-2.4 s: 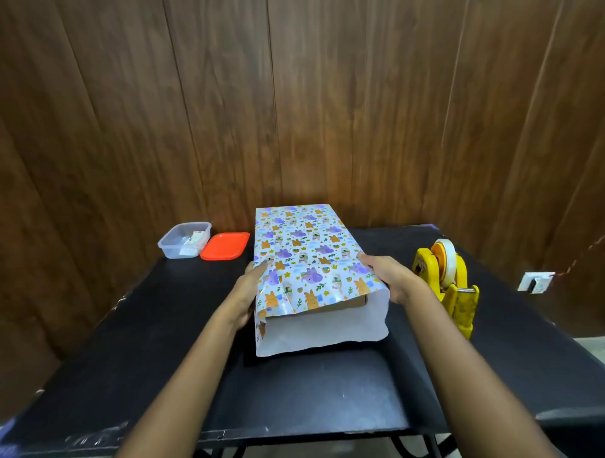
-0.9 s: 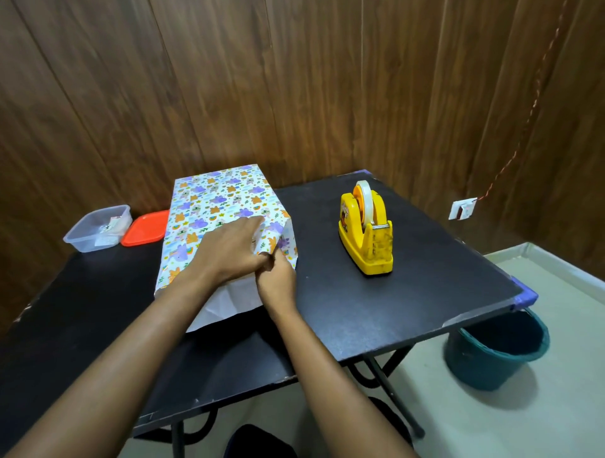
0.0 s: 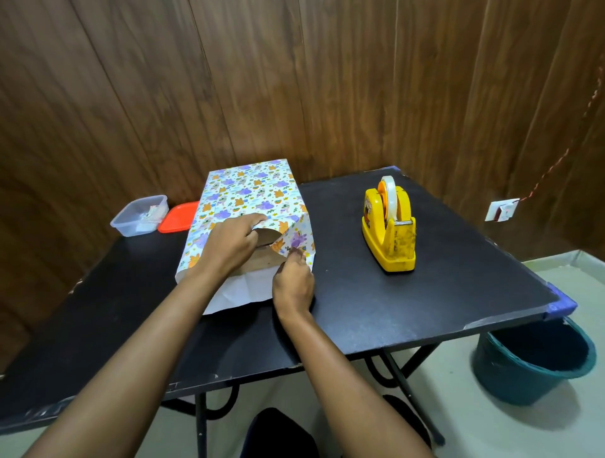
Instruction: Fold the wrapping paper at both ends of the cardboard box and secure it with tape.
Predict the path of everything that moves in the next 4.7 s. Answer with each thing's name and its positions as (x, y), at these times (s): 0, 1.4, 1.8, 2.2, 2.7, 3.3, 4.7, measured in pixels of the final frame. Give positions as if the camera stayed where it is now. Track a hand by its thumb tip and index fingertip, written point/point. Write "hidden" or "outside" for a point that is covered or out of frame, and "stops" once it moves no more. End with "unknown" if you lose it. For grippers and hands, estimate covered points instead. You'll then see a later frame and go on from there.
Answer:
cardboard box in patterned wrapping paper: (248, 223) (241, 221) (234, 220) (230, 219) stops
left hand: (251, 233)/(264, 217) (258, 245)/(259, 246) (246, 247)/(246, 253) (256, 234)/(250, 239) (249, 234)/(248, 242) (251, 238)/(244, 242) (250, 235)/(242, 238)
right hand: (293, 267)/(296, 247) (300, 237)/(299, 234) (275, 242)/(284, 223) (278, 237)/(288, 222) (260, 252)/(288, 232) (283, 250)/(280, 235) (399, 219)/(400, 235)

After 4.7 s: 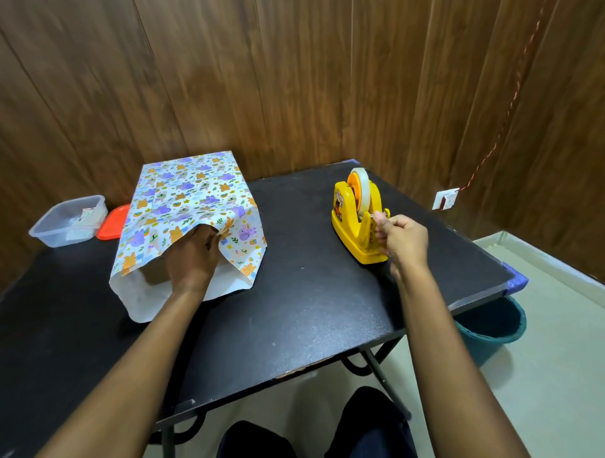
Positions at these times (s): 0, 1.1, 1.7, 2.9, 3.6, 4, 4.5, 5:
piece of clear tape: hidden (378, 217) (378, 216) (223, 242) (218, 243) (218, 253) (248, 266) (247, 273)
left hand: (216, 236)/(206, 240) (215, 237)/(206, 241) (214, 237)/(207, 239) (211, 229)/(202, 230) (210, 227)/(204, 221) (211, 226)/(204, 220) (218, 243)/(199, 236) (243, 269)/(243, 271)
right hand: (374, 211)/(377, 227) (379, 216)/(376, 230) (377, 214)/(374, 230) (224, 244)/(216, 245) (229, 251)/(215, 254) (218, 254)/(221, 259) (250, 267)/(250, 272) (253, 279)/(251, 284)

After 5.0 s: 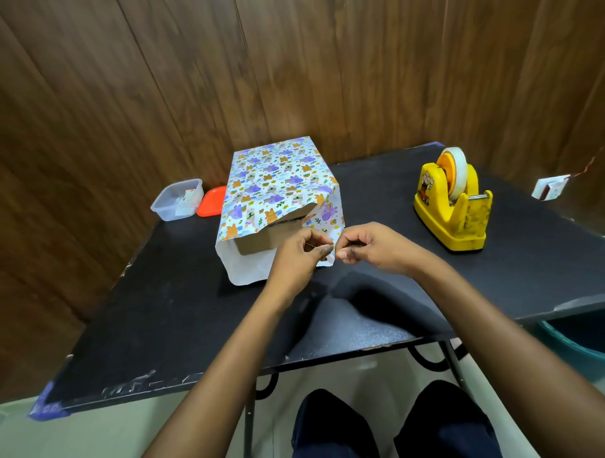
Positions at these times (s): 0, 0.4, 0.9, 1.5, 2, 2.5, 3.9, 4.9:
piece of clear tape: (335, 249) (338, 247) (339, 249) (336, 255) (334, 254) (323, 230) (312, 224) hidden
left hand: (331, 245)/(332, 246) (337, 240)/(335, 243) (336, 245)/(335, 251) (336, 246)/(328, 252) (323, 254)/(328, 253) (307, 218)/(273, 210) (298, 218)/(280, 212) (297, 216)/(279, 209)
right hand: (338, 255)/(338, 260) (338, 250)/(343, 255) (339, 251)/(347, 255) (332, 259)/(343, 260) (335, 258)/(341, 256) (321, 231)/(329, 237) (312, 222)/(310, 224) (306, 210)/(314, 214)

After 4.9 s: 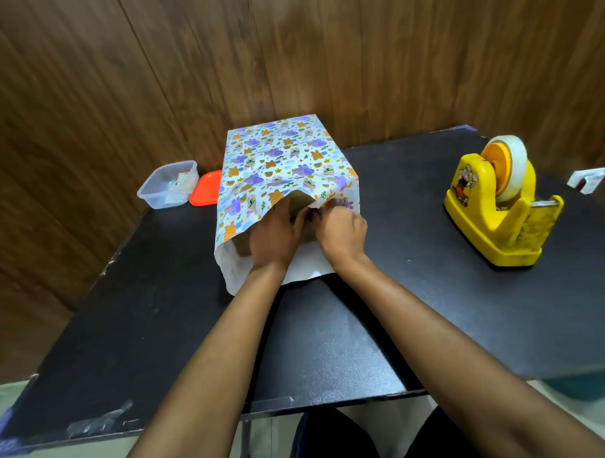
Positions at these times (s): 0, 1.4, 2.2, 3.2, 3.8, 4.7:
left hand: (306, 212)/(285, 203) (308, 206)/(280, 194) (329, 245)/(284, 227) (307, 225)/(284, 217) (278, 233)/(278, 214) (203, 263)/(178, 277)
right hand: (317, 206)/(326, 210) (332, 232)/(326, 232) (357, 214)/(368, 214) (360, 223)/(363, 230) (351, 219)/(340, 204) (336, 220)/(333, 204)

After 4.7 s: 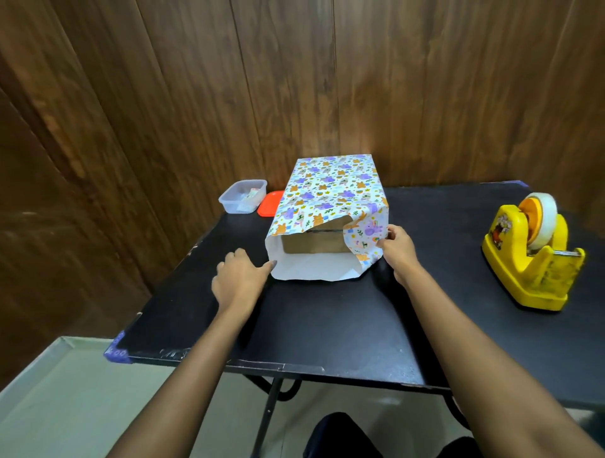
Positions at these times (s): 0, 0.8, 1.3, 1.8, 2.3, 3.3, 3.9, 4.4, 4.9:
cardboard box in patterned wrapping paper: (329, 210) (348, 211) (349, 212) (356, 215) (380, 222) (375, 223) (378, 222) (374, 218) (371, 217)
left hand: (269, 256)/(248, 264) (294, 232)/(281, 217) (424, 210)/(419, 205) (396, 185)/(402, 170) (388, 190)/(383, 150) (394, 177)/(405, 147) (398, 179)/(408, 143) (357, 160)/(341, 151) (430, 156)/(431, 172)
right hand: (379, 243)/(379, 230) (400, 244)/(403, 248) (404, 253)/(413, 254) (413, 235)/(419, 240) (420, 183)/(424, 191) (415, 169)/(421, 181) (409, 176)/(429, 188) (420, 157)/(406, 182) (427, 227)/(411, 220)

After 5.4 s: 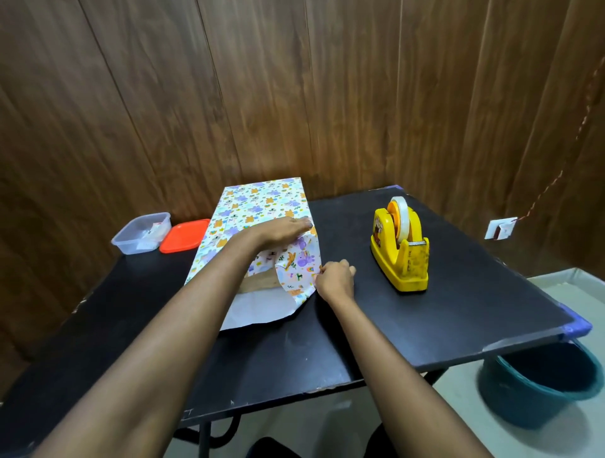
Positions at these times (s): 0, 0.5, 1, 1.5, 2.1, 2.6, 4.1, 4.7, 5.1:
cardboard box in patterned wrapping paper: (257, 241) (255, 241) (252, 247) (252, 247) (252, 247) (254, 243) (248, 244) (246, 243) (240, 246)
piece of clear tape: hidden hidden hidden hidden (415, 246) (317, 277) hidden (287, 272) hidden
left hand: (311, 221)/(308, 221) (304, 217)/(304, 224) (361, 235)/(369, 228) (368, 254)/(376, 248) (308, 275)/(314, 274) (287, 276)/(280, 277) (260, 281)/(255, 277) (263, 283)/(261, 281) (244, 299)/(249, 303)
right hand: (321, 272)/(323, 271) (318, 273)/(329, 273) (417, 219)/(421, 223) (406, 229)/(417, 230) (418, 245)/(410, 258) (318, 278)/(321, 284) (282, 266)/(290, 267) (288, 268)/(304, 267) (289, 280)/(280, 280)

